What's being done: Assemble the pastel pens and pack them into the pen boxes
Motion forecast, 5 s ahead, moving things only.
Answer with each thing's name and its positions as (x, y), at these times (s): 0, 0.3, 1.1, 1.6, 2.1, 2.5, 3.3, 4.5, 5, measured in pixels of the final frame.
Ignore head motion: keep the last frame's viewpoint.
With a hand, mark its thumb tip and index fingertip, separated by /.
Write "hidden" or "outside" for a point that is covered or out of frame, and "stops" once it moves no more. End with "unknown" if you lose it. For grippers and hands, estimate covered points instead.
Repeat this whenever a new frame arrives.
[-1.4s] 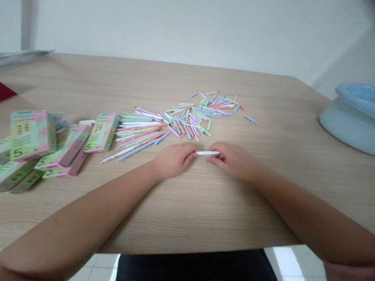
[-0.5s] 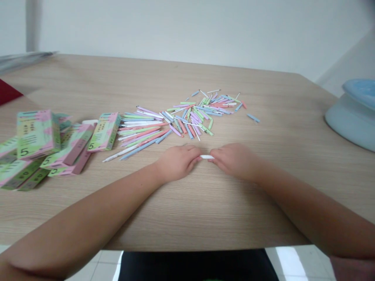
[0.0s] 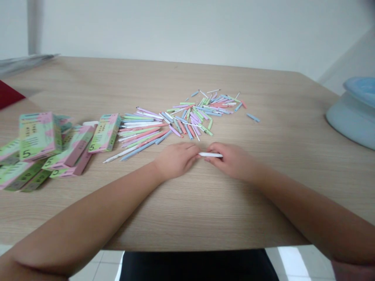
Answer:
white pen: (208, 155) (204, 156) (205, 158) (210, 152) (214, 148) (215, 146) (214, 146) hidden hidden
left hand: (198, 158)/(196, 158) (199, 158)/(195, 160) (199, 161)/(196, 159) (203, 161)/(206, 157) (202, 169)/(205, 165) (202, 170)/(212, 154) (204, 169)/(214, 165) (177, 142)/(179, 128) (200, 135)/(195, 120)
right hand: (208, 160)/(210, 162) (210, 158)/(213, 162) (208, 162)/(216, 170) (209, 154)/(205, 149) (209, 146)/(211, 150) (211, 136)/(212, 145) (213, 134)/(213, 145) (205, 147)/(203, 142) (202, 144)/(206, 127)

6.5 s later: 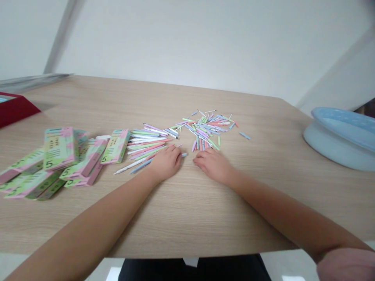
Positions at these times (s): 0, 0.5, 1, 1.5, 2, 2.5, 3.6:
blue pen barrel: (182, 155) (180, 157) (181, 157) (180, 157) (181, 156) hidden (172, 144)
pile of pastel pen parts: (206, 128) (204, 125) (202, 123) (200, 126) (197, 128) (199, 128) (203, 122)
left hand: (181, 156)/(181, 156) (179, 159)/(179, 159) (178, 158)/(178, 159) (178, 158)/(179, 159) (178, 159)/(181, 157) (174, 150)/(176, 148) (172, 149)/(173, 139)
right hand: (197, 165)/(194, 163) (199, 146)/(198, 146) (199, 133)/(198, 132) (194, 133)/(191, 128) (192, 127)/(190, 123) (174, 199)/(164, 180) (187, 139)/(182, 134)

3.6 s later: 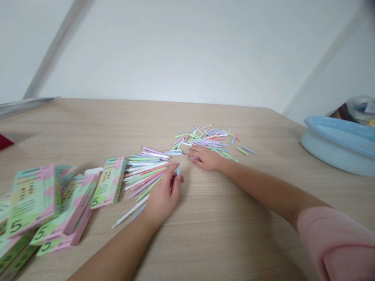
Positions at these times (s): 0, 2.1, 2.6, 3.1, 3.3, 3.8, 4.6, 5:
blue pen barrel: (178, 171) (186, 178) (185, 177) (186, 175) (185, 176) (184, 180) (189, 185) (189, 185)
purple pen barrel: hidden hidden outside outside outside (206, 170) (200, 160) (200, 160)
left hand: (179, 177)/(179, 165) (185, 188)/(188, 176) (185, 183)/(186, 170) (185, 184)/(187, 170) (185, 184)/(187, 170) (184, 180)/(185, 169) (187, 187)/(187, 187) (188, 189)/(188, 189)
right hand: (192, 160)/(186, 155) (201, 129)/(204, 125) (207, 183)/(212, 180) outside outside (205, 171)/(210, 172) (209, 161)/(205, 163) (212, 177)/(211, 173)

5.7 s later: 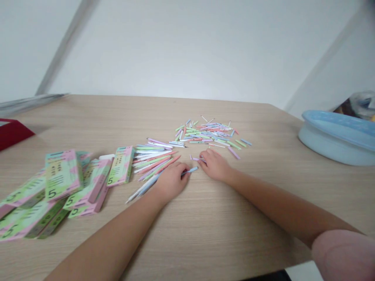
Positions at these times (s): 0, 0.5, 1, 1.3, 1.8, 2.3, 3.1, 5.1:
purple pen barrel: (198, 159) hidden hidden hidden (200, 149) (200, 149) (200, 149) hidden
left hand: (188, 174)/(189, 174) (188, 174)/(189, 174) (188, 175)/(189, 175) (188, 175)/(189, 175) (190, 172)/(191, 162) (201, 182)/(202, 175) (197, 176)/(196, 176) (198, 179)/(200, 176)
right hand: (199, 161)/(201, 160) (192, 141)/(191, 139) (184, 142)/(183, 143) (180, 144)/(182, 146) (196, 161)/(198, 166) (198, 176)/(200, 183) (205, 173)/(206, 180) (208, 156)/(206, 158)

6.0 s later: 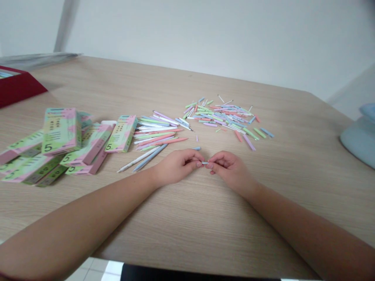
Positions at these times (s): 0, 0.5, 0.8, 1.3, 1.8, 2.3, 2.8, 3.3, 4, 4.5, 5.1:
blue pen barrel: (195, 148) (195, 148) (195, 148) (195, 148) (195, 148) (195, 148) (195, 148) (198, 149) (200, 153) (204, 157) (205, 159)
small blue pen clicker: (204, 163) (204, 163) (204, 166) (205, 170) (205, 174) (204, 176) (204, 179) (207, 170) (214, 157) (212, 160) hidden
left hand: (202, 165)/(204, 164) (202, 165)/(204, 166) (201, 167)/(204, 168) (204, 172)/(200, 167) (201, 173)/(208, 152) (201, 174)/(210, 152) (202, 178)/(212, 156) (197, 165)/(201, 145) (194, 156)/(194, 155) (197, 159)/(197, 158) (198, 162)/(198, 162)
right hand: (206, 165)/(210, 164) (207, 165)/(210, 160) (206, 168)/(207, 166) (203, 177)/(196, 171) (203, 180)/(196, 171) (203, 184)/(196, 174) (201, 188)/(195, 173) (203, 178)/(203, 167) (211, 163)/(209, 155) (211, 162)/(209, 160) (210, 165)/(209, 161)

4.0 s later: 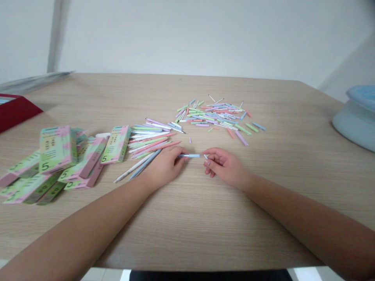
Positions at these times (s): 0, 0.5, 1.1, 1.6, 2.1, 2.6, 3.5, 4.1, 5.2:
blue pen barrel: (190, 155) (193, 158) (194, 160) (194, 165) (195, 164) (182, 170) (186, 177) stops
left hand: (187, 158)/(188, 158) (190, 161)/(190, 160) (191, 164)/(192, 163) (194, 168)/(194, 166) (194, 171)/(195, 172) (192, 171)/(176, 176) (194, 175)/(183, 181) stops
right hand: (203, 163)/(202, 156) (204, 162)/(202, 160) (203, 165)/(203, 162) (203, 168)/(202, 163) (202, 172)/(197, 161) (241, 139)/(243, 135) (246, 131)/(243, 130) (230, 130)/(230, 126) (266, 129)/(266, 131)

